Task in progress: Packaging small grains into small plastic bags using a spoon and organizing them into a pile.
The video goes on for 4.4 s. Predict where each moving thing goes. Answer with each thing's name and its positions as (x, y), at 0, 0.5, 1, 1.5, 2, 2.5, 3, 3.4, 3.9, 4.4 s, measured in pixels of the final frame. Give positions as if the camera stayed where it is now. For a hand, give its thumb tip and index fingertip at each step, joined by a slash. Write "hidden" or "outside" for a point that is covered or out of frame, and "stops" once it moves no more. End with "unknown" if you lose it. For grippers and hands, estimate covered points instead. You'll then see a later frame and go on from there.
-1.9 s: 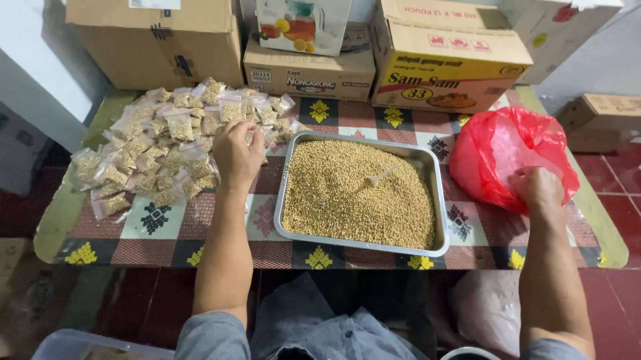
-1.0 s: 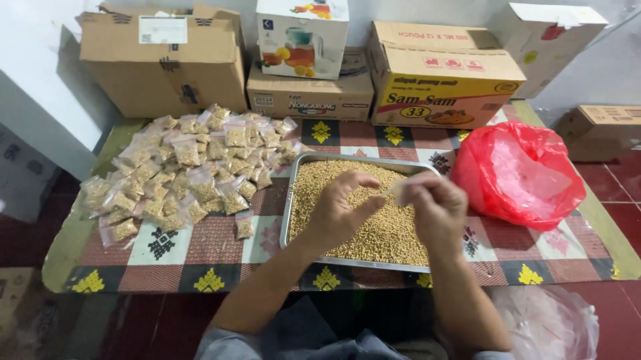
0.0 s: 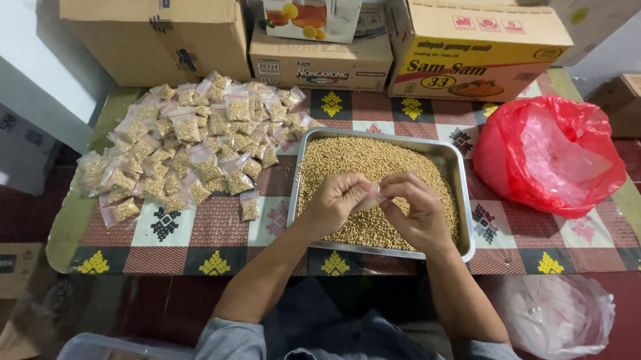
white plastic spoon: hidden hidden hidden (414, 172) (416, 172) (421, 157) (406, 155) (427, 155) (426, 168) (419, 156)
small clear zip bag: (370, 197) (366, 187) (366, 187) (358, 167) (353, 170) (359, 175) (360, 174) (355, 171) (355, 172) (362, 177)
left hand: (370, 182)/(370, 206) (384, 199)/(377, 171) (378, 195)/(372, 173) (371, 174)/(366, 157) (364, 180)/(361, 164) (370, 187)/(367, 172) (373, 185)/(366, 171) (365, 179)/(361, 165) (368, 180)/(366, 168) (376, 190)/(372, 175)
right hand: (377, 200)/(377, 193) (388, 189)/(376, 185) (382, 194)/(372, 184) (417, 170)/(413, 165) (432, 161)/(428, 160) (444, 142)/(440, 143) (427, 142)/(423, 142) (447, 148)/(443, 148) (447, 156)/(440, 158) (453, 142)/(448, 144)

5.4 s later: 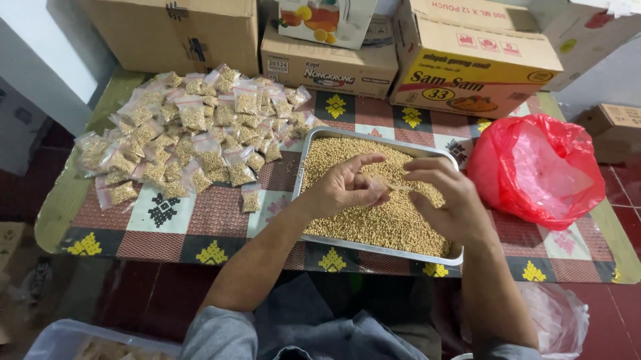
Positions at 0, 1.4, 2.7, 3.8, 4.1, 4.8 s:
small clear zip bag: (374, 186) (372, 186) (264, 130) hidden hidden hidden
small clear zip bag: hidden hidden hidden (513, 153) (424, 139) (365, 158)
left hand: (377, 197)/(386, 161) (374, 182)/(371, 184) (276, 122)/(275, 117) (306, 157)/(304, 163) (375, 149)/(382, 141) (357, 166)/(356, 171)
right hand: (407, 194)/(402, 179) (375, 182)/(375, 183) (533, 182)/(528, 195) (520, 145)/(525, 132) (435, 135)/(436, 118) (379, 154)/(365, 139)

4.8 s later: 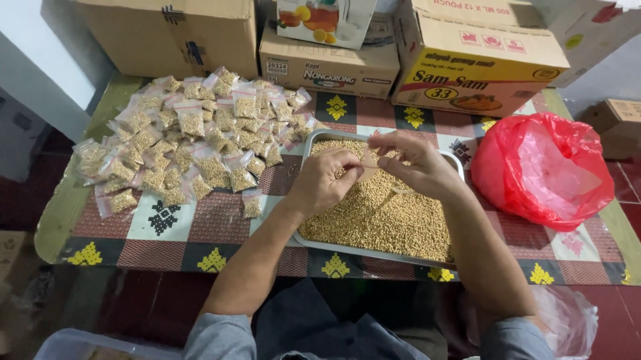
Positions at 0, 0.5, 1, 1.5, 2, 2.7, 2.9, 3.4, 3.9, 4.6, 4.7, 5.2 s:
white plastic spoon: (400, 192) (400, 192) (400, 192) (400, 192) (400, 192) (400, 192) (400, 192) (405, 188) (424, 172) (429, 168) (422, 167) (407, 168)
small clear zip bag: (367, 164) (368, 167) (366, 169) (368, 167) (361, 166) (362, 171) (357, 167) (357, 170) (357, 173) (361, 178) stops
left hand: (359, 172)/(358, 177) (369, 167)/(361, 167) (363, 165)/(363, 180) (368, 170)/(369, 174) (381, 178)/(366, 146) (376, 178)/(367, 155) (373, 174)/(363, 155) (370, 175)/(364, 157) (371, 178)/(365, 162) (375, 186)/(369, 173) (374, 189)/(369, 175) (375, 192)/(366, 175)
right hand: (381, 161)/(367, 145) (375, 164)/(373, 167) (382, 172)/(365, 168) (371, 181)/(368, 178) (383, 166)/(365, 167) (382, 169)/(360, 170) (411, 152)/(390, 152) (408, 192)/(403, 180) (448, 162)/(441, 162) (457, 161)/(448, 159) (454, 159)/(445, 157) (433, 165)/(428, 160)

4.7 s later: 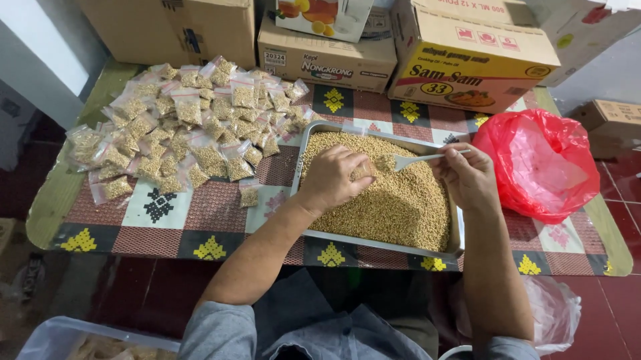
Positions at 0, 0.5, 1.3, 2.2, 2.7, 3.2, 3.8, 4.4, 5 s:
white plastic spoon: (419, 159) (405, 158) (417, 161) (399, 182) hidden hidden hidden (395, 184) (395, 184)
small clear zip bag: (362, 170) (363, 169) (365, 172) (364, 161) (368, 172) (373, 171) (371, 169) (371, 174) (253, 126)
left hand: (372, 179)/(367, 165) (373, 182)/(365, 166) (373, 182)/(368, 165) (374, 173)/(372, 159) (378, 188)/(383, 170) (374, 168)/(373, 166) (371, 170)/(369, 168) (371, 167)/(368, 170) (264, 120)/(255, 121)
right hand: (450, 151)/(441, 149) (431, 155)/(426, 150) (453, 149)/(444, 150) (419, 181)/(404, 173) (383, 179)/(372, 177) (378, 168)/(371, 164) (373, 169)/(370, 166) (377, 167)/(372, 165) (405, 129)/(401, 121)

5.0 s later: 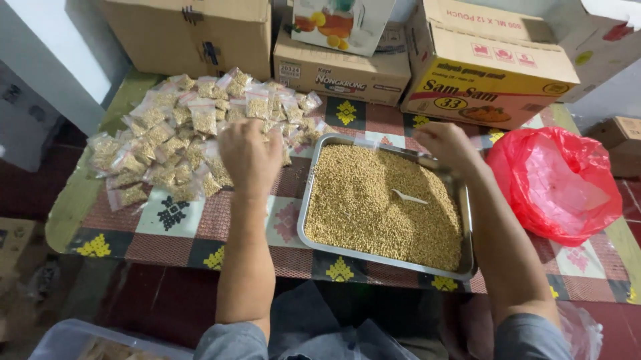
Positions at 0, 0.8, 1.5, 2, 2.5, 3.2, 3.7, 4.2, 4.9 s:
white plastic spoon: (409, 197) (409, 197) (409, 197) (409, 197) (409, 197) (409, 197) (409, 197) (436, 180) (439, 171)
small clear zip bag: (369, 143) (386, 135) (401, 153) (399, 154) (396, 158) (388, 158) (375, 156) (375, 162) (380, 174)
left hand: (275, 132)/(267, 132) (370, 149)/(372, 130) (402, 156)/(398, 161) (389, 152)/(386, 171) (389, 153)/(387, 169) (398, 168)/(389, 149) (382, 159)/(378, 142) (384, 168)/(383, 152) (390, 181)/(389, 167)
right hand: (415, 143)/(412, 135) (396, 131)/(397, 138) (402, 158)/(397, 161) (406, 161)/(398, 155) (406, 167)/(395, 160) (394, 165)/(393, 168) (437, 171)/(429, 169) (460, 177)/(450, 172) (467, 164)/(457, 162)

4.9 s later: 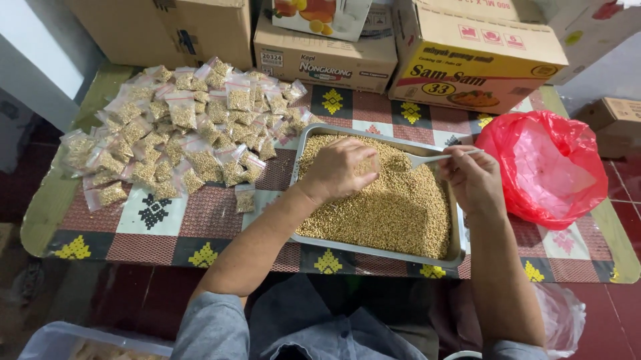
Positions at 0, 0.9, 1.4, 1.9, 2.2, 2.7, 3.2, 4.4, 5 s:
white plastic spoon: (429, 159) (409, 155) (407, 170) (427, 159) (413, 162) (396, 200) stops
small clear zip bag: (368, 165) (368, 161) (366, 159) (367, 164) (370, 167) (363, 155) (374, 165) (385, 169) (384, 168)
left hand: (379, 172)/(378, 157) (378, 170)/(375, 155) (377, 169)/(375, 154) (379, 176)/(376, 160) (381, 177)/(376, 162) (379, 165)/(379, 155) (385, 176)/(386, 160) (385, 169)/(389, 171) (378, 168)/(382, 171)
right hand: (456, 152)/(446, 150) (419, 149)/(413, 150) (427, 165)/(416, 164) (455, 149)/(447, 149) (434, 160)/(428, 160) (396, 203)/(387, 197) (386, 174)/(381, 167) (397, 158)/(395, 160) (392, 164)/(392, 164)

